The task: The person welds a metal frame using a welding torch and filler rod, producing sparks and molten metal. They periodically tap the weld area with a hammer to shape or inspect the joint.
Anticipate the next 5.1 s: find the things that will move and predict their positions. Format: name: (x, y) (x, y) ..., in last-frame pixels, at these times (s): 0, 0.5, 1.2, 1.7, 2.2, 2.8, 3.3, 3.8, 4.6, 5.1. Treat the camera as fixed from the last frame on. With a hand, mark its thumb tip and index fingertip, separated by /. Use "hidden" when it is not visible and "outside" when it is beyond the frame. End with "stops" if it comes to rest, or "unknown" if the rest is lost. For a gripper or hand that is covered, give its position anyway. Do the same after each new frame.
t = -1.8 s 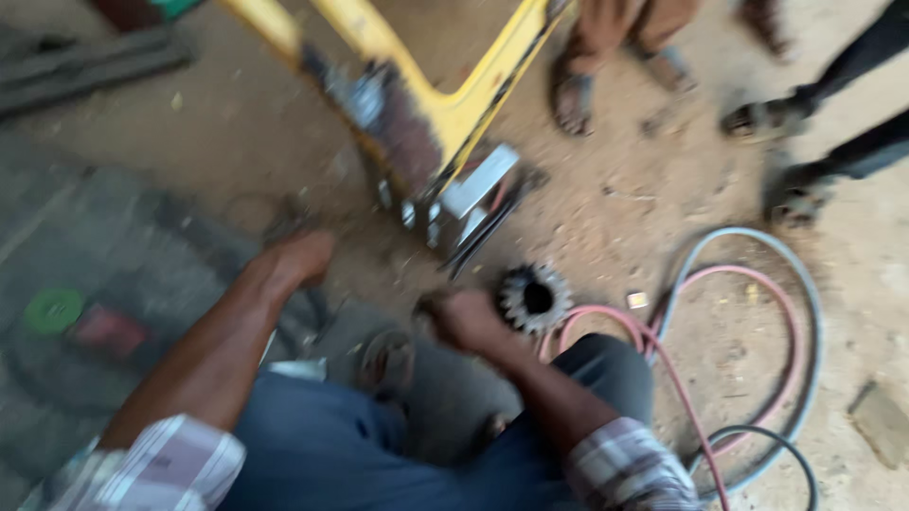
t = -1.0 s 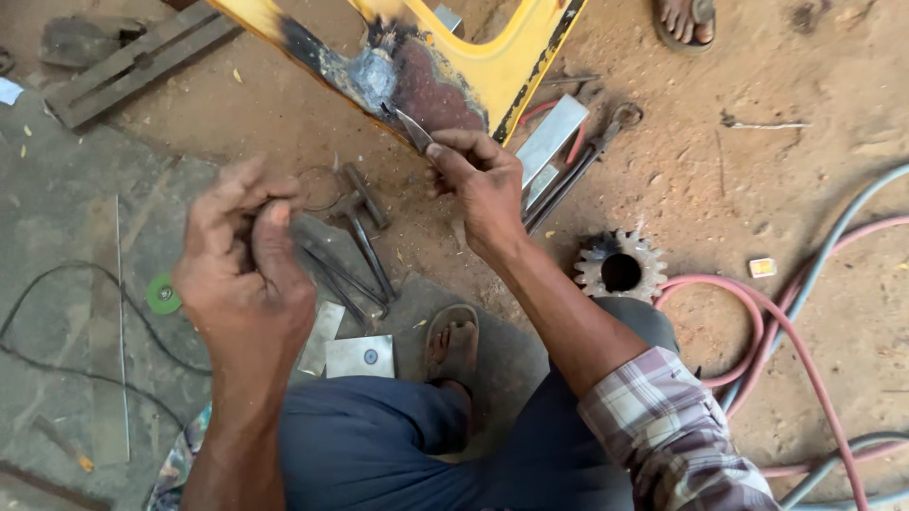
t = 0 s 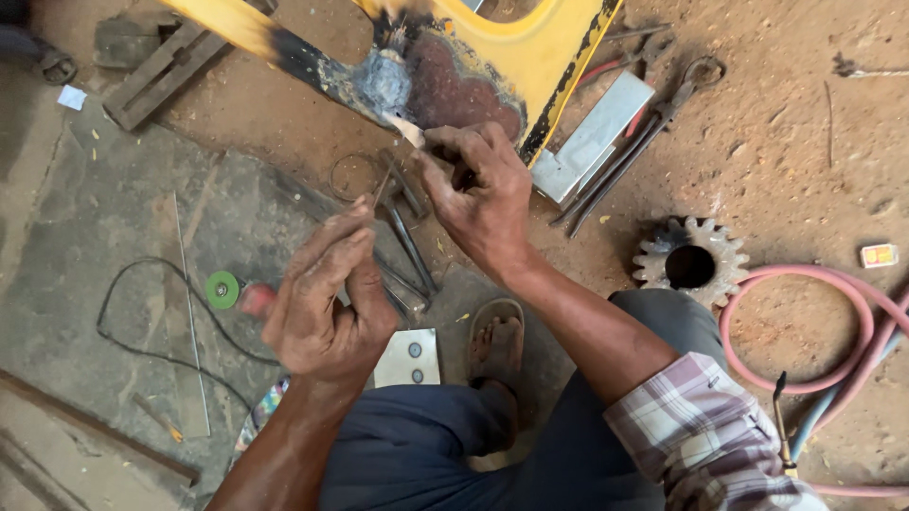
brass gas welding torch: (787, 457) (787, 457) (787, 457) (787, 457) (787, 457) (787, 457) (787, 457) (769, 466) outside outside
thin filler rod: (382, 185) (408, 167) (410, 168) (412, 161) (418, 163) hidden hidden hidden hidden (404, 118)
small pointed sheet-metal patch: (406, 131) (414, 121) (414, 126) (413, 126) (412, 129) (433, 130) hidden hidden (436, 128) (423, 120)
left hand: (367, 238)/(362, 239) (390, 222)/(396, 218) (399, 216)/(403, 212) (400, 218)/(410, 204) (404, 212)/(408, 200) (415, 202)/(419, 165) unknown
right hand: (422, 161)/(434, 136) (423, 153)/(440, 135) (425, 151)/(440, 133) (427, 151)/(440, 130) (425, 155)/(440, 133) (464, 185)/(492, 148) (761, 408)/(776, 403) (718, 454)/(744, 468) (873, 234)/(874, 253) (853, 191)/(867, 208)

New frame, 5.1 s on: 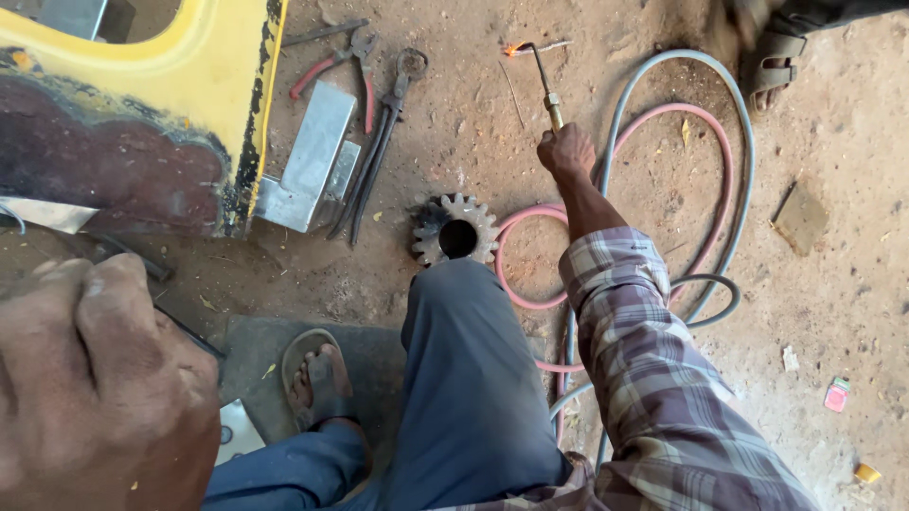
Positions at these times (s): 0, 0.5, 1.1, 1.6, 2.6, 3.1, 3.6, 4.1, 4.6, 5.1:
brass gas welding torch: (552, 106) (500, 116) (109, 392) (158, 383) (139, 401) (140, 396) outside outside (10, 327) (5, 315)
thin filler rod: (14, 221) (22, 279) (31, 339) (12, 338) (20, 336) (23, 328) (19, 329) (27, 320) (22, 328) (22, 328)
small pointed sheet-metal patch: (50, 214) (48, 261) (23, 293) (14, 292) (15, 287) (22, 284) (16, 284) (24, 279) (21, 288) (21, 288)
left hand: (111, 323)/(117, 295) (182, 312)/(150, 307) (169, 329)/(116, 325) (164, 336)/(108, 331) (150, 320)/(93, 321) (152, 318)/(98, 320) (153, 319)/(95, 323) (160, 312)/(103, 318) (146, 322)/(95, 329) (148, 330)/(93, 333)
right hand: (547, 133)/(561, 142) (537, 116)/(549, 119) (344, 234)/(355, 221) (342, 235)/(329, 200) (338, 257)/(340, 208) (336, 254)/(336, 209) (325, 244)/(325, 212) (324, 245)/(321, 208) (338, 242)/(332, 197) (332, 240)/(328, 202)

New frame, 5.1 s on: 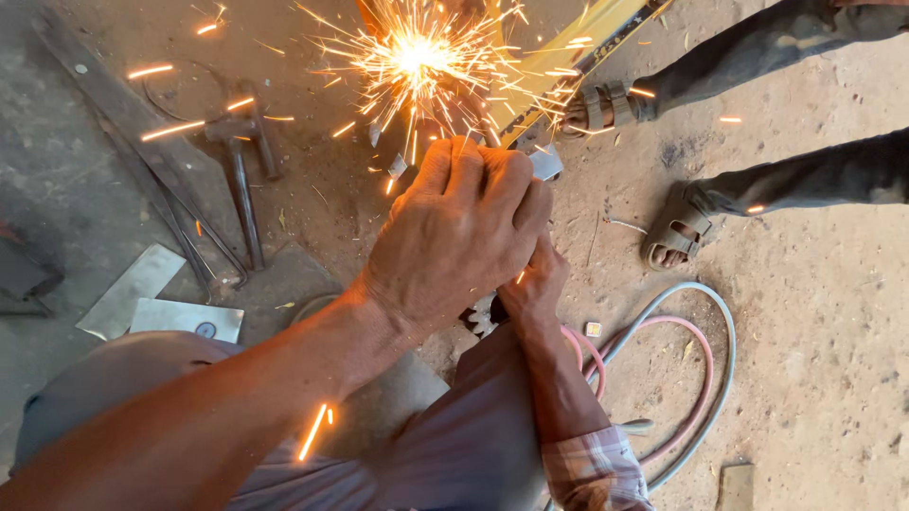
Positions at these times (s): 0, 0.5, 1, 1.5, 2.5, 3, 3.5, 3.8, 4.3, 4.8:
brass gas welding torch: (490, 131) (486, 141) (484, 137) (484, 134) (616, 258) (573, 226) (557, 223) (561, 225) (557, 224) (554, 226)
thin filler rod: (447, 135) (443, 134) (446, 131) (448, 129) (295, 119) (362, 162) (352, 143) (361, 143) (353, 148) (355, 151)
small pointed sheet-metal patch: (426, 108) (423, 108) (425, 106) (426, 104) (452, 106) stops
left hand: (506, 206)/(497, 181) (510, 208)/(503, 185) (508, 209)/(505, 181) (508, 212)/(509, 180) (343, 118)/(302, 103) (332, 170)/(311, 158) (324, 169)/(296, 160) (334, 170)/(314, 163) stops
right hand: (490, 243)/(518, 221) (496, 241)/(520, 224) (497, 239)/(520, 224) (497, 239)/(522, 228) (594, 304)/(611, 310) (571, 280)/(597, 299) (557, 279)/(588, 299) (556, 279)/(586, 279) (552, 271)/(578, 256) (551, 273)/(575, 261)

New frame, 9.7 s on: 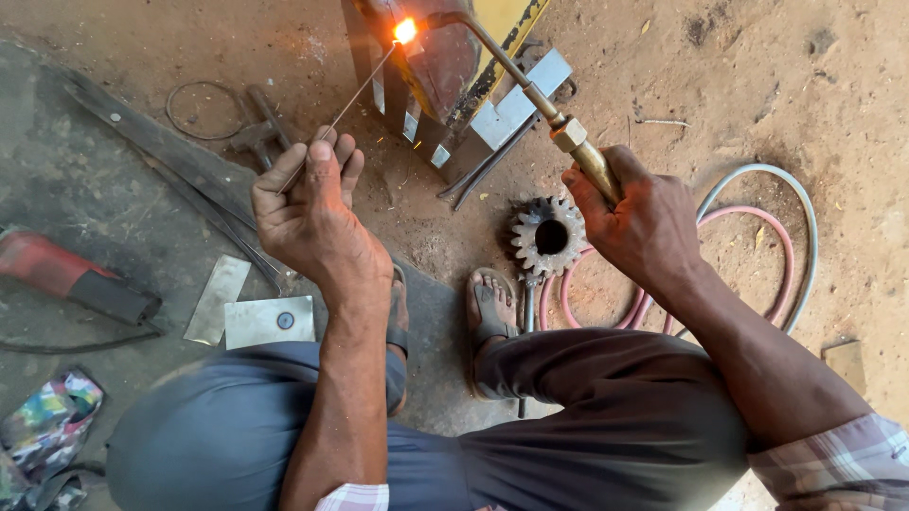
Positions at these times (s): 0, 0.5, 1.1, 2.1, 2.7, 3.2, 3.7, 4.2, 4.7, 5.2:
brass gas welding torch: (562, 128) (564, 128) (566, 131) (587, 132) (597, 122) (563, 139) (567, 136) (568, 137) (594, 125) (584, 135)
thin filler rod: (341, 114) (343, 111) (344, 115) (364, 105) (363, 105) (382, 111) (382, 110) (381, 112) (384, 106) (362, 111)
left hand: (322, 145)/(302, 149) (321, 145)/(301, 148) (319, 147)/(300, 150) (328, 156)/(314, 153) (334, 156)/(324, 150) (358, 154)/(359, 151) (356, 154)/(355, 152) (355, 156)/(351, 151) (352, 151)/(344, 149) (326, 159)/(321, 160)
right hand: (572, 182)/(596, 177) (572, 181)/(595, 168) (576, 187)/(598, 186) (588, 195)/(596, 205) (590, 190)/(605, 208) (575, 197)/(582, 196) (579, 198)/(589, 194) (578, 196)/(594, 197) (597, 186)/(616, 192) (590, 198)/(600, 199)

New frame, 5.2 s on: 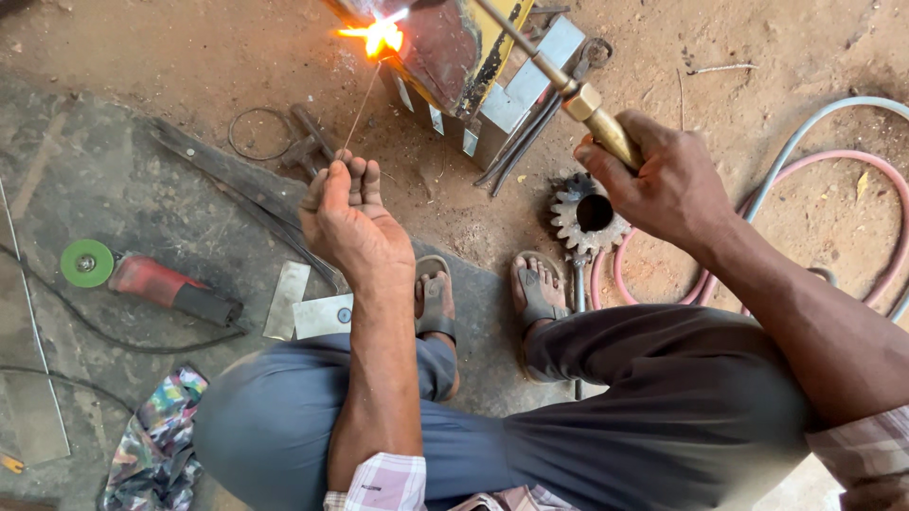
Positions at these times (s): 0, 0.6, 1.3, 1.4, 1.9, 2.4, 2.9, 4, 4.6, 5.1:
brass gas welding torch: (575, 95) (598, 83) (596, 83) (603, 79) (607, 79) (610, 79) (611, 78) (527, 112) (480, 157) (456, 222)
thin filler rod: (358, 118) (369, 104) (354, 112) (333, 115) (403, 107) (386, 114) (372, 112) (304, 113) (339, 110) hidden
left hand: (335, 167)/(331, 168) (354, 149)/(339, 148) (346, 147)/(341, 154) (340, 147)/(339, 161) (397, 150)/(391, 162) (376, 154)/(371, 166) (359, 149)/(351, 153) (260, 124)/(228, 109) (324, 143)/(309, 155) (437, 222)/(429, 193)
right hand: (590, 158)/(606, 157) (599, 149)/(627, 159) (597, 146)/(622, 155) (602, 143)/(624, 156) (604, 142)/(630, 159) (604, 144)/(632, 162) (604, 142)/(626, 159) (521, 164)/(517, 177) (482, 198)/(483, 208) (482, 257)/(488, 211)

